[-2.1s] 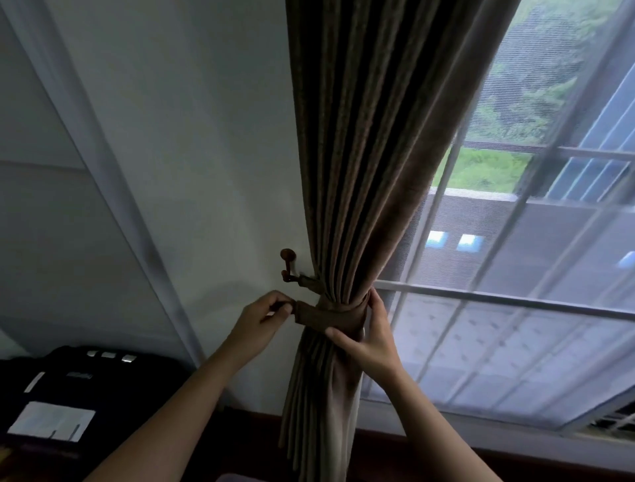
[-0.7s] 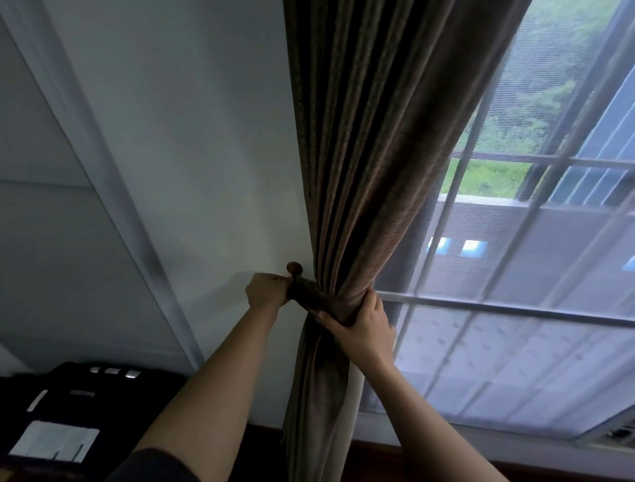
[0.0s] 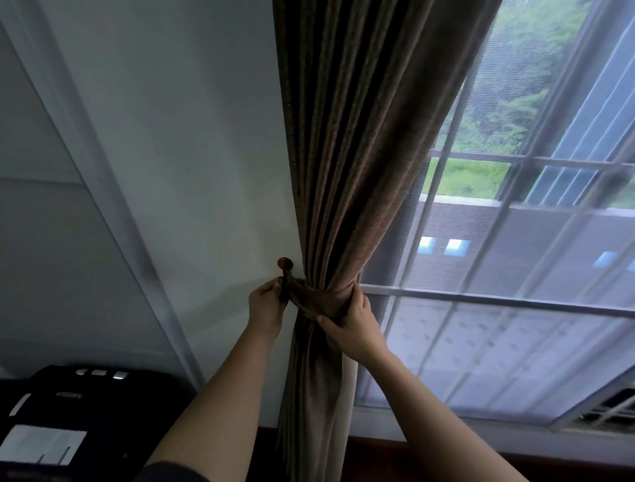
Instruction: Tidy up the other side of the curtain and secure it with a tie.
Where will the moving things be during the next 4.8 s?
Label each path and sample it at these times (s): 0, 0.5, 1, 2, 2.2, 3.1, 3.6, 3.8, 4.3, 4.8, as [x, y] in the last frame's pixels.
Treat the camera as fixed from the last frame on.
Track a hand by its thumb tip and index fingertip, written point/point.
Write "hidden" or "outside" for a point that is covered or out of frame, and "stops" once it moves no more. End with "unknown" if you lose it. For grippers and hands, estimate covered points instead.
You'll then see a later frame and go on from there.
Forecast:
brown pleated curtain: [339, 214] [343, 217] [341, 223] [326, 242] [310, 244] [323, 245] [320, 249] [322, 249] [327, 241] [325, 243]
left hand: [282, 289]/[291, 280] [288, 299]/[288, 300] [284, 297]/[295, 293] [292, 356]/[294, 350] [289, 359]/[280, 357] [300, 345]/[292, 348] [301, 349]/[289, 358] [300, 345]/[293, 346] [298, 339]/[287, 347] [298, 334]/[290, 345]
right hand: [316, 315]/[353, 275] [330, 323]/[352, 281] [332, 338]/[338, 312] [327, 359]/[329, 308] [314, 354]/[310, 308] [330, 338]/[334, 334] [339, 330]/[337, 332] [334, 335]/[332, 333] [345, 338]/[342, 340] [335, 336]/[338, 339]

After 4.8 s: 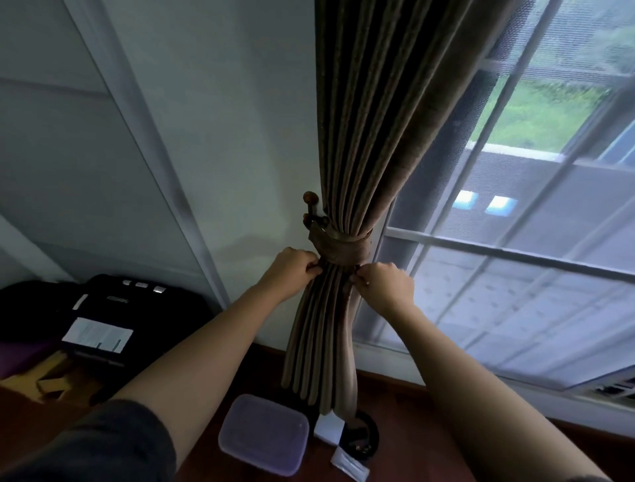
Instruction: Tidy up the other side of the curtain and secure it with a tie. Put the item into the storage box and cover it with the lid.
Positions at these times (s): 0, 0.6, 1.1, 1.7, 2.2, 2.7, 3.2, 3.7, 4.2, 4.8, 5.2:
brown pleated curtain: [355, 179] [319, 372] stops
translucent purple storage box: [264, 436] [264, 436] [264, 436] [264, 436] [267, 439] [282, 463] outside outside outside stops
translucent purple lid: [264, 434] [264, 434] [264, 434] [264, 434] [265, 435] [280, 459] outside outside outside stops
left hand: [318, 269]/[309, 278] [302, 311]/[298, 306] [286, 404]/[271, 377] [268, 457]/[254, 447] [265, 454]/[254, 445] unknown
right hand: [355, 275]/[358, 279] [355, 310]/[354, 307] [339, 411]/[354, 371] [303, 449]/[316, 424] [291, 448]/[307, 435] [321, 464]/[325, 449] outside outside outside outside outside

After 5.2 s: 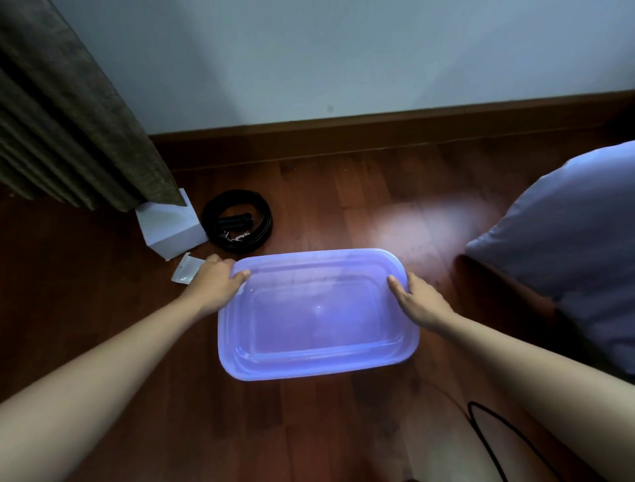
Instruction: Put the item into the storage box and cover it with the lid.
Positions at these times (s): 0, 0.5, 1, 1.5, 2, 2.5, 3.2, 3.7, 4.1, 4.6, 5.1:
translucent purple lid: [319, 313] [327, 289] [435, 190] [418, 213] [408, 222] stops
small white cardboard box: [171, 227] [171, 227] [171, 227] [171, 227] [171, 227] [171, 227] [157, 244] [184, 241] [304, 305] [290, 304] [282, 302]
left hand: [246, 267]/[234, 273] [243, 241]/[234, 250] [255, 292]/[241, 254] [252, 293]/[241, 254] [239, 257]/[222, 232] [191, 255]/[177, 220] [180, 254]/[152, 242] [143, 244]/[160, 234] [268, 270]/[281, 289] [306, 335]/[309, 289] [283, 299]/[288, 277]
right hand: [387, 276]/[396, 276] [405, 243]/[406, 251] [479, 221]/[489, 222] [440, 238]/[452, 245] [383, 286]/[392, 253] [395, 289]/[392, 249] stops

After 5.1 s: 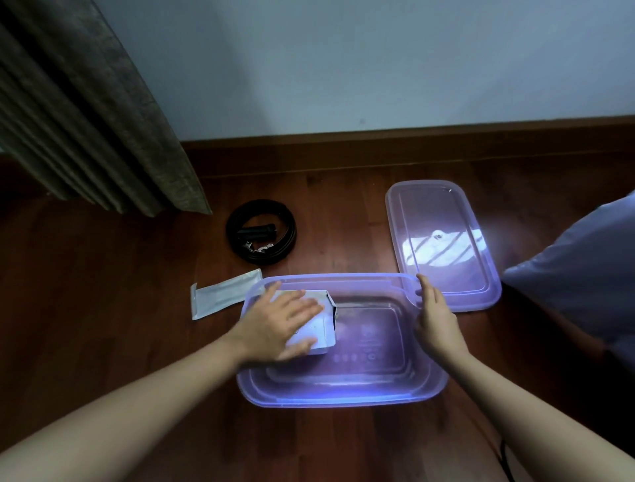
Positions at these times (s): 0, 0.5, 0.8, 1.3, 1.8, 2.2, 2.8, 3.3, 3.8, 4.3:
white sealed packet: [226, 293] [226, 288] [224, 286] [296, 276] [320, 377] [312, 373] [312, 360] stops
coiled black belt: [261, 231] [261, 231] [261, 231] [261, 231] [261, 231] [261, 231] [261, 231] [251, 244] [279, 211] [395, 303]
left hand: [307, 320]/[312, 296] [217, 322]/[213, 286] [213, 306]/[209, 295] [289, 293]/[284, 258] [295, 380]/[316, 368] [295, 366]/[300, 358] [295, 292]/[299, 281] [251, 264]/[260, 247] [271, 248]/[281, 228] [388, 349]/[381, 329]
right hand: [422, 314]/[420, 275] [423, 314]/[420, 274] [423, 313]/[421, 275] [422, 313]/[420, 276] [424, 312]/[420, 274] [422, 312]/[419, 274] [421, 311]/[419, 275] [424, 312]/[419, 275] [424, 313]/[418, 276] [419, 289]/[415, 278]

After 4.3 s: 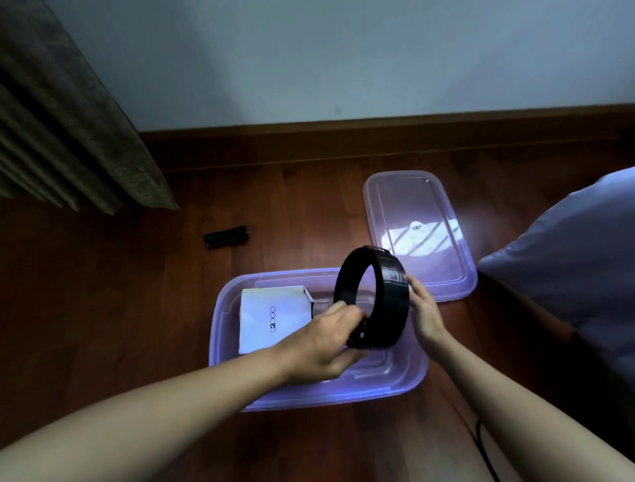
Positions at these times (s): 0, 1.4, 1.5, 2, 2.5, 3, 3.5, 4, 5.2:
translucent purple lid: [419, 235] [419, 235] [419, 235] [419, 235] [419, 235] [418, 234] [419, 228] [403, 175] [318, 336]
coiled black belt: [372, 297] [355, 327] stops
small black flashlight: [226, 238] [230, 237] [231, 237] [237, 239] [371, 300] [361, 314] [356, 315] [352, 321] [352, 321]
left hand: [366, 345]/[358, 325] [227, 263]/[237, 231] [231, 262]/[240, 231] [227, 252]/[236, 238] [357, 304]/[369, 300] [347, 321]/[360, 312] [341, 308]/[361, 287] [272, 226]/[279, 231] [248, 285]/[245, 267]
right hand: [397, 281]/[394, 270] [401, 283]/[393, 270] [401, 284]/[393, 271] [402, 286]/[394, 272] [402, 283]/[394, 270] [430, 277]/[428, 282] [424, 265]/[434, 277] [460, 208]/[451, 196] [398, 302]/[403, 283]

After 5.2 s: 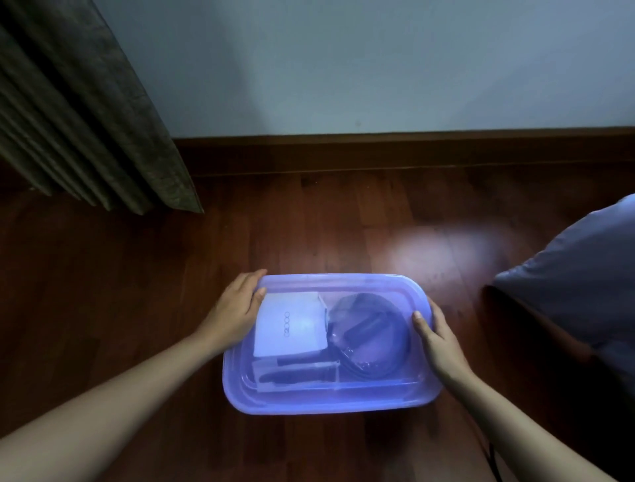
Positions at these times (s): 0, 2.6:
translucent purple storage box: [330, 346] outside
translucent purple lid: [331, 342] outside
small white cardboard box: [291, 324] outside
white sealed packet: [296, 374] outside
coiled black belt: [368, 335] [11, 222]
small black flashlight: [365, 329] [3, 223]
right hand: [413, 312]/[418, 294] [22, 211]/[63, 208]

